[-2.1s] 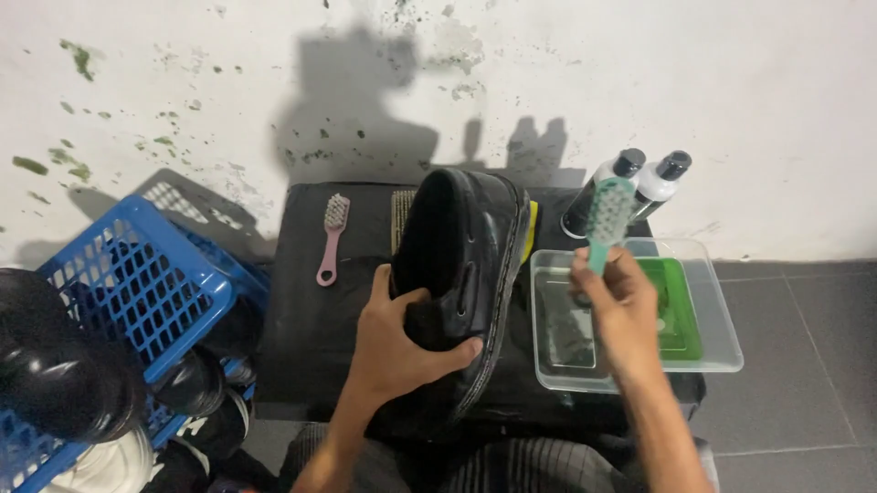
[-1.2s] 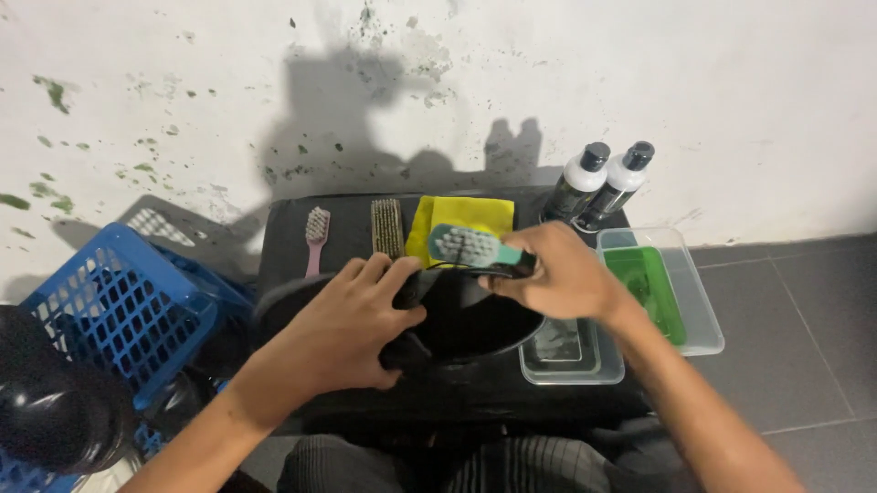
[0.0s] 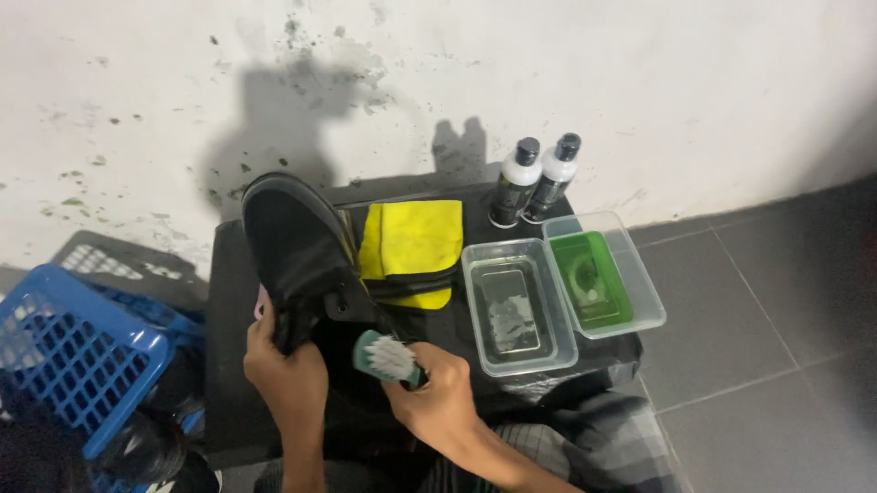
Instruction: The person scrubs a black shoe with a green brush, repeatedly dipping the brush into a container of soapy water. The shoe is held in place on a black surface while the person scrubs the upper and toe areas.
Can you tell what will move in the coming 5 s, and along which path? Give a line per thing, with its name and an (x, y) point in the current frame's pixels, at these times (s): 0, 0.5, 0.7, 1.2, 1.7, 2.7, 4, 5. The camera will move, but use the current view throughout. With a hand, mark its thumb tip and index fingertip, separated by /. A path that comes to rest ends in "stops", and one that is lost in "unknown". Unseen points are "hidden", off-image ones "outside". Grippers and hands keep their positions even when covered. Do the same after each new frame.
black leather shoe: (318, 290) (319, 294) (335, 303) (312, 319) (332, 322) (368, 321) (367, 337) (380, 325)
green scrub brush: (403, 370) (529, 309) (526, 315) (525, 296) (513, 308) (481, 255) (422, 259) (408, 237)
left hand: (293, 341)/(263, 282) (287, 318)/(264, 273) (297, 316)/(269, 275) (266, 324)/(276, 306) (299, 323)/(303, 326) (318, 333)/(312, 362) (318, 342)/(312, 366) (328, 325)/(335, 349)
right hand: (390, 367)/(414, 386) (517, 330)/(544, 311) (511, 332)/(535, 340) (531, 319)/(535, 293) (521, 333)/(521, 302) (490, 284)/(487, 241) (432, 273)/(419, 262) (414, 251)/(407, 223)

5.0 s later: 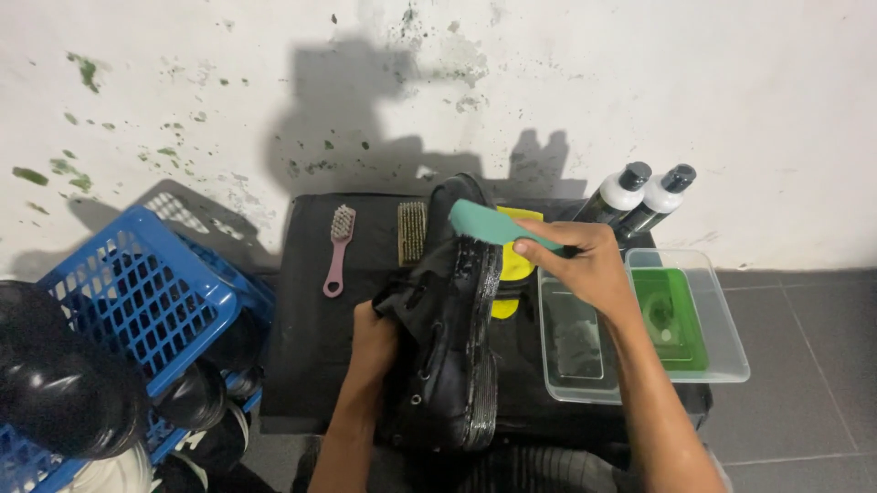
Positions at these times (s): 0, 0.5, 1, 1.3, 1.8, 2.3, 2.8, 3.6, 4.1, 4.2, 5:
black leather shoe: (445, 315) (447, 312) (450, 319) (455, 325) (458, 327) (454, 324) (464, 326) (462, 327) (468, 340) stops
green scrub brush: (513, 233) (516, 220) (512, 201) (509, 214) (504, 224) (504, 231) (506, 245) (501, 238) (497, 270) (508, 251) (509, 272)
left hand: (396, 305)/(400, 329) (401, 302)/(404, 323) (401, 309)/(408, 330) (404, 314)/(414, 333) (403, 313)/(411, 338) (401, 309)/(405, 338) (406, 315)/(405, 345) (407, 312)/(409, 347) (427, 310)/(421, 348) (432, 316)/(428, 350) (428, 324)/(429, 346)
right hand: (516, 248)/(515, 219) (519, 235)/(519, 209) (512, 215)/(514, 200) (507, 246)/(504, 231) (508, 242)/(507, 231) (514, 253)/(515, 241) (516, 267)/(509, 249) (513, 260)/(505, 243) (501, 285)/(491, 260) (512, 268)/(512, 242) (521, 292)/(501, 273)

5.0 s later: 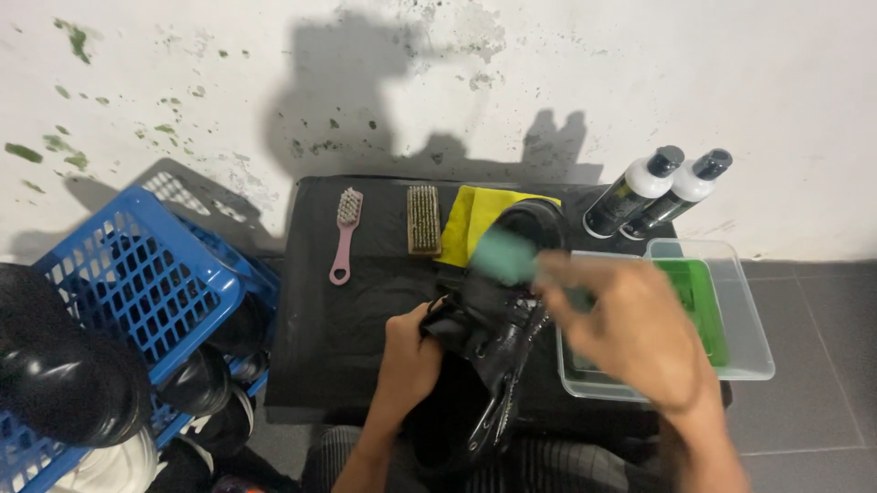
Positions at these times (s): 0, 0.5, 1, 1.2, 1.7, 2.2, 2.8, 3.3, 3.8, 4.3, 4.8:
black leather shoe: (482, 336) (471, 317) (469, 319) (470, 316) (470, 318) (456, 301) (469, 281) (465, 285) stops
green scrub brush: (532, 268) (521, 252) (504, 274) (509, 263) (504, 283) (502, 270) (513, 311) (513, 333) (521, 327) (637, 294) (612, 302)
left hand: (441, 319)/(442, 342) (422, 302)/(415, 337) (424, 305)/(419, 335) (422, 306)/(416, 334) (424, 309)/(418, 336) (397, 307)/(412, 327) (421, 284)/(437, 289) (417, 288)/(434, 290) (417, 289)/(433, 296) (416, 283)/(415, 304) (420, 283)/(418, 305)
right hand: (545, 290)/(523, 269) (526, 278)/(523, 247) (511, 295)/(500, 266) (517, 286)/(502, 262) (518, 310)/(500, 283) (518, 324)/(495, 301) (534, 320)/(517, 295) (535, 336)/(513, 316) (545, 335)/(520, 317) (662, 300)/(647, 299) (623, 315)/(613, 318)

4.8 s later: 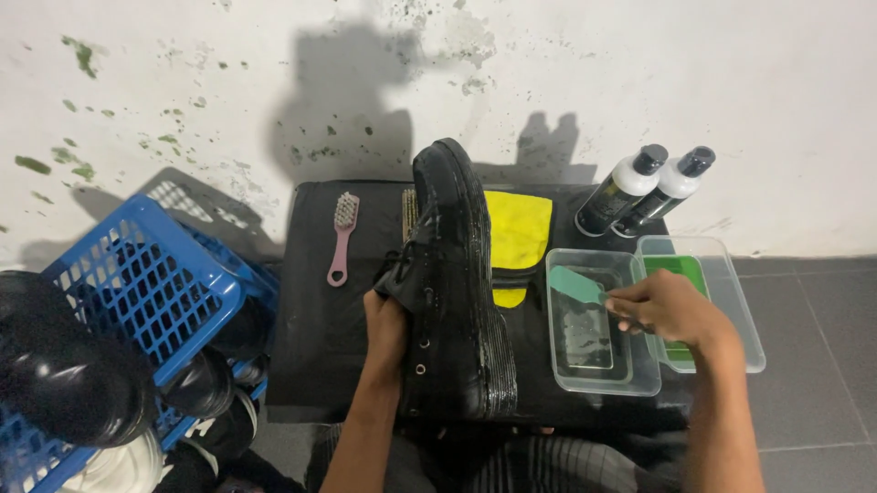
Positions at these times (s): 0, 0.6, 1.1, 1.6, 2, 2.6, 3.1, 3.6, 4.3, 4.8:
black leather shoe: (449, 281) (456, 286) (458, 287) (462, 290) (476, 290) (473, 285) (478, 287) (482, 296) (489, 318) (476, 315)
green scrub brush: (600, 296) (582, 312) (606, 304) (637, 296) (520, 247) (506, 268) (530, 214) (528, 195) (540, 204) (531, 207)
left hand: (411, 281)/(408, 302) (413, 293)/(427, 300) (413, 290)/(410, 308) (416, 287)/(416, 303) (424, 285)/(444, 287) (428, 279)/(447, 279) (428, 279)/(443, 282) (428, 283)/(447, 290) (440, 298)/(450, 315) (422, 294)/(439, 310)
right hand: (611, 308)/(602, 312) (589, 309)/(590, 318) (615, 315)/(625, 337) (633, 295)/(647, 309) (532, 261)/(523, 242) (514, 283)/(503, 273) (534, 229)/(534, 211) (530, 209)/(535, 193) (542, 206)/(553, 195) (529, 215)/(534, 202)

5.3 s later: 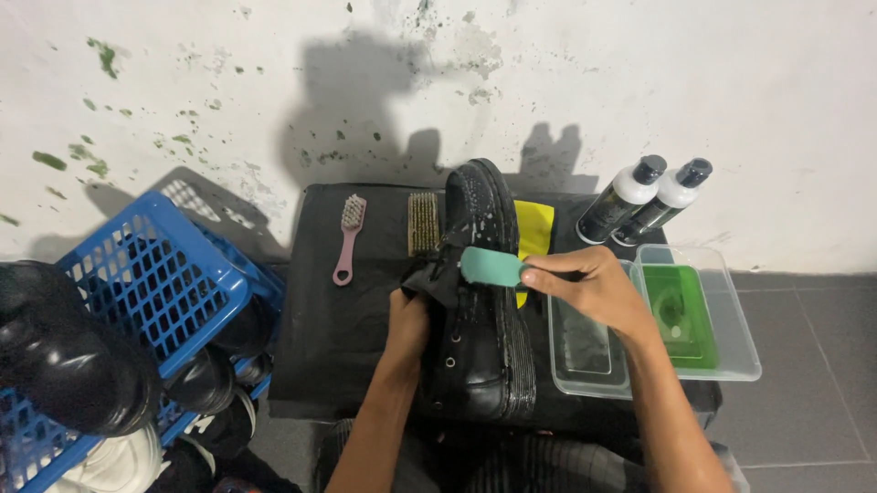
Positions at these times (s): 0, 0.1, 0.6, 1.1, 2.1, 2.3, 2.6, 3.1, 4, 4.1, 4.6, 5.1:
green scrub brush: (521, 273) (516, 307) (515, 308) (518, 274) (502, 326) (509, 299) (506, 288) (510, 289) (522, 252) (510, 283) (519, 270) (522, 294)
left hand: (427, 285)/(446, 282) (429, 281)/(447, 279) (433, 278)/(448, 274) (428, 275)/(442, 271) (428, 277)/(435, 271) (425, 280)/(433, 274) (425, 284)/(431, 277) (424, 284)/(426, 276) (430, 284)/(445, 288) (428, 289)/(441, 292) (426, 287)/(430, 288) (423, 286)/(430, 282)
right hand: (528, 275)/(516, 258) (522, 317)/(508, 297) (521, 323)/(507, 301) (518, 285)/(515, 264) (507, 339)/(493, 317) (505, 313)/(498, 289) (509, 306)/(505, 282) (512, 302)/(509, 279) (522, 268)/(529, 255) (505, 304)/(500, 287) (518, 280)/(513, 258) (522, 313)/(515, 293)

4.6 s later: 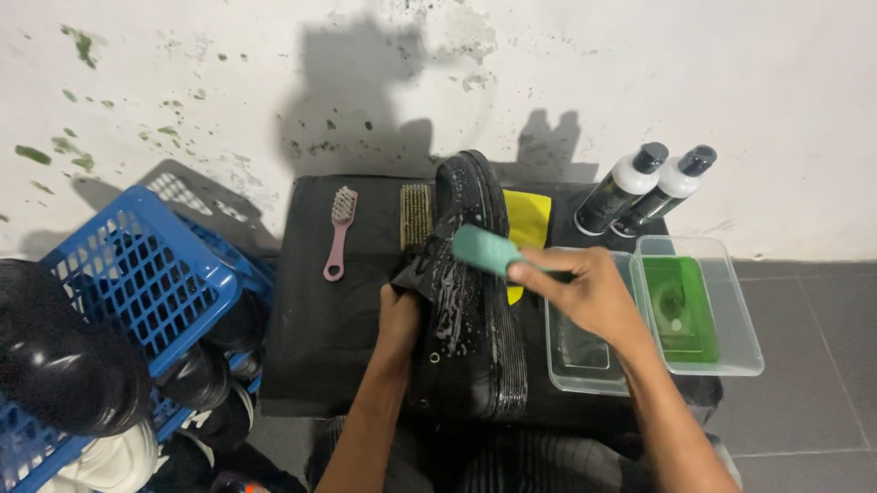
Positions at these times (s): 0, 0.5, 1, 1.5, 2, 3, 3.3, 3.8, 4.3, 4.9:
black leather shoe: (466, 285) (461, 286) (464, 285) (470, 275) (460, 271) (452, 266) (452, 265) (452, 262) (474, 273) (484, 287)
green scrub brush: (515, 262) (518, 286) (509, 273) (496, 351) (511, 330) (512, 309) (507, 294) (504, 318) (530, 261) (528, 248)
left hand: (422, 279)/(426, 279) (418, 278)/(426, 274) (420, 278)/(430, 270) (420, 281)/(427, 268) (411, 282)/(428, 272) (413, 278)/(422, 269) (413, 272)/(419, 264) (413, 267)/(412, 261) (419, 281)/(439, 284) (425, 285)/(444, 286)
right hand: (514, 272)/(509, 249) (518, 306)/(511, 285) (507, 282)/(509, 259) (494, 350)/(479, 334) (516, 345)/(500, 322) (525, 317)/(516, 294) (517, 305)/(514, 284) (507, 327)/(501, 309) (531, 272)/(533, 249) (534, 257)/(520, 244)

